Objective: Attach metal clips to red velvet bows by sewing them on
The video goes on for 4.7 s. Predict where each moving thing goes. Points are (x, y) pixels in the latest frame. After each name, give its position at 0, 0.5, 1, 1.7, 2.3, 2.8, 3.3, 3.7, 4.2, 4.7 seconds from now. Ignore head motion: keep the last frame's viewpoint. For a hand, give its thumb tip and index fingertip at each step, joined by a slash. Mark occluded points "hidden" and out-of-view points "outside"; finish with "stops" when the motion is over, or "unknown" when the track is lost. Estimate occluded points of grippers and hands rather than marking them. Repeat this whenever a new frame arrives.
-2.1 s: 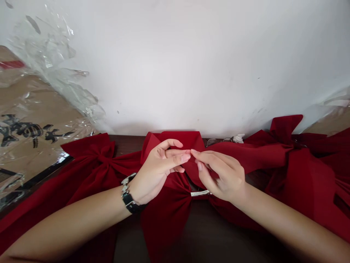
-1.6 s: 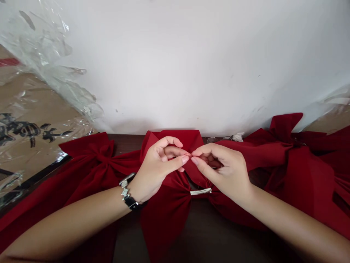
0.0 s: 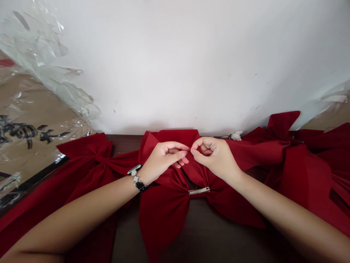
sewing needle with red thread: (190, 150) (189, 151) (187, 149) (189, 153) (206, 136) (223, 119) (225, 116) (191, 146) (188, 158) (192, 186)
left hand: (188, 152)/(190, 149) (188, 154)/(189, 152) (186, 150)/(185, 152) (188, 152)/(186, 155) (185, 149)/(191, 143) (189, 155)/(204, 156) (177, 140)/(193, 139) (180, 149)/(187, 146) (175, 158)/(183, 167) (191, 183)/(187, 195)
right hand: (192, 151)/(194, 153) (192, 152)/(193, 155) (191, 151)/(188, 150) (193, 157)/(189, 153) (205, 135)/(208, 139) (222, 122)/(226, 125) (222, 119)/(226, 123) (193, 145)/(194, 148) (186, 159)/(182, 156) (191, 186)/(189, 190)

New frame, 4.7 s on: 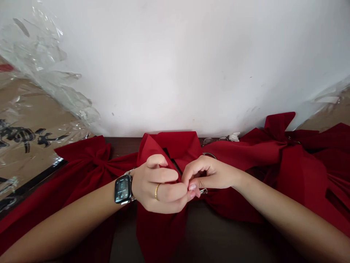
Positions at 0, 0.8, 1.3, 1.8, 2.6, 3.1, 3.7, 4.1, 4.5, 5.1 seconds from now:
sewing needle with red thread: (190, 188) (187, 161) (187, 156) (185, 153) (187, 158) (186, 156) (184, 153) (185, 153) (184, 157) (186, 155)
left hand: (188, 185)/(184, 197) (182, 173)/(182, 178) (186, 162)/(184, 165) (186, 151)/(178, 156) (186, 166)/(186, 169) (187, 156)/(182, 154) (185, 153)/(179, 146) (184, 152)/(174, 148) (183, 159)/(178, 155) (185, 158)/(178, 150)
right hand: (188, 188)/(186, 192) (181, 158)/(187, 163) (185, 152)/(189, 157) (191, 153)/(188, 157) (186, 152)/(189, 159) (191, 155)/(190, 159) (190, 155)/(185, 155) (191, 155)/(183, 151) (186, 159)/(185, 158) (190, 157)/(191, 160)

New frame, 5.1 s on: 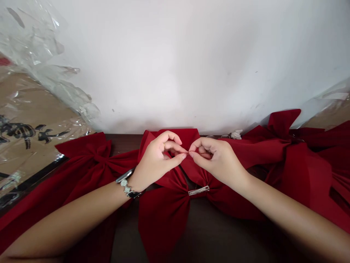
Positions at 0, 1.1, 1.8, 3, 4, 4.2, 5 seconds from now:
sewing needle with red thread: (188, 152) (187, 152) (189, 162) (189, 157) (186, 152) (187, 154) (190, 149)
left hand: (187, 155)/(180, 146) (178, 152)/(180, 154) (184, 164)/(163, 179) (189, 155)/(185, 152) (187, 153)/(183, 146) (187, 155)/(182, 148) (184, 151)/(187, 149)
right hand: (192, 154)/(193, 157) (190, 148)/(191, 149) (188, 158)/(182, 154) (196, 157)/(193, 163) (196, 157)/(187, 154) (190, 157)/(189, 155) (194, 152)/(195, 154)

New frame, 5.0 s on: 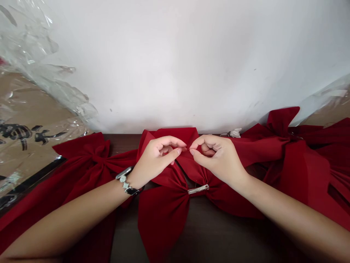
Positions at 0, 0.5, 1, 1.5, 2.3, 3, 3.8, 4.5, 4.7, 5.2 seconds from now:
sewing needle with red thread: (188, 148) (188, 151) (186, 151) (187, 152) (187, 154) (188, 153) (187, 154) (191, 143) (194, 140) (197, 144)
left hand: (182, 151)/(185, 148) (188, 155)/(188, 154) (186, 152)/(185, 155) (186, 155)/(185, 157) (186, 156)/(186, 159) (186, 156)/(187, 158) (189, 156)/(186, 161) (177, 140)/(177, 143) (181, 144)/(183, 139) (188, 154)/(191, 160)
right hand: (192, 151)/(193, 154) (192, 152)/(192, 155) (187, 151)/(184, 151) (189, 155)/(189, 155) (190, 158)/(192, 157) (189, 155)/(192, 158) (187, 156)/(188, 157) (194, 143)/(189, 144) (194, 141)/(192, 141) (196, 143)/(195, 141)

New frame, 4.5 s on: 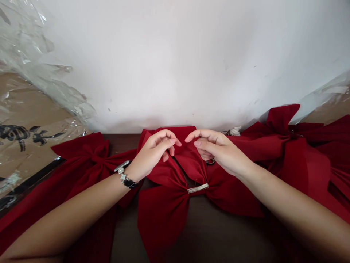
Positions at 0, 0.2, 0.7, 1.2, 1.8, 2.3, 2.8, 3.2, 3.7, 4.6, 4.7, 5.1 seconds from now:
sewing needle with red thread: (190, 142) (193, 140) (195, 143) (206, 135) (191, 149) (188, 166) (187, 159) (187, 158) (190, 154) (189, 151) (188, 153) (185, 150)
left hand: (176, 139)/(176, 143) (180, 143)/(182, 138) (187, 154)/(190, 160) (180, 150)/(180, 161) (182, 158)/(183, 162) (181, 169)/(182, 179) (185, 173)/(186, 177) (184, 164)/(187, 166) (188, 166)/(186, 168) (184, 158)/(185, 160) (185, 156)/(184, 157) (185, 149)/(179, 147)
right hand: (193, 142)/(187, 143) (193, 141)/(190, 140) (195, 142)/(194, 141) (203, 135)/(212, 133) (190, 148)/(191, 148) (186, 165)/(190, 168) (184, 163)/(189, 164) (184, 161)/(188, 161) (187, 152)/(191, 157) (189, 149)/(192, 152) (189, 149)/(192, 152) (189, 152)/(188, 155)

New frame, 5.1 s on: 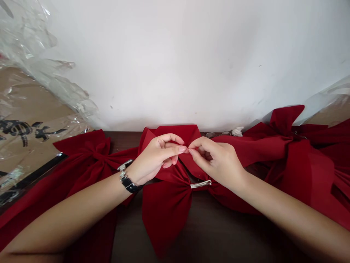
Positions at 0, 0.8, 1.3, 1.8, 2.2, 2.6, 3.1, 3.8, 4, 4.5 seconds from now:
left hand: (188, 147)/(182, 146) (185, 149)/(184, 139) (185, 147)/(184, 140) (186, 148)/(182, 138) (187, 149)/(183, 139) (187, 150)/(190, 148) (190, 153)/(190, 152) (189, 151)/(187, 154) stops
right hand: (192, 151)/(191, 154) (191, 150)/(186, 151) (193, 151)/(187, 153) (193, 150)/(187, 148) (191, 152)/(190, 154) (193, 148)/(193, 150) (191, 149)/(191, 151) (191, 147)/(187, 143) (193, 146)/(188, 139) (189, 154)/(193, 151)

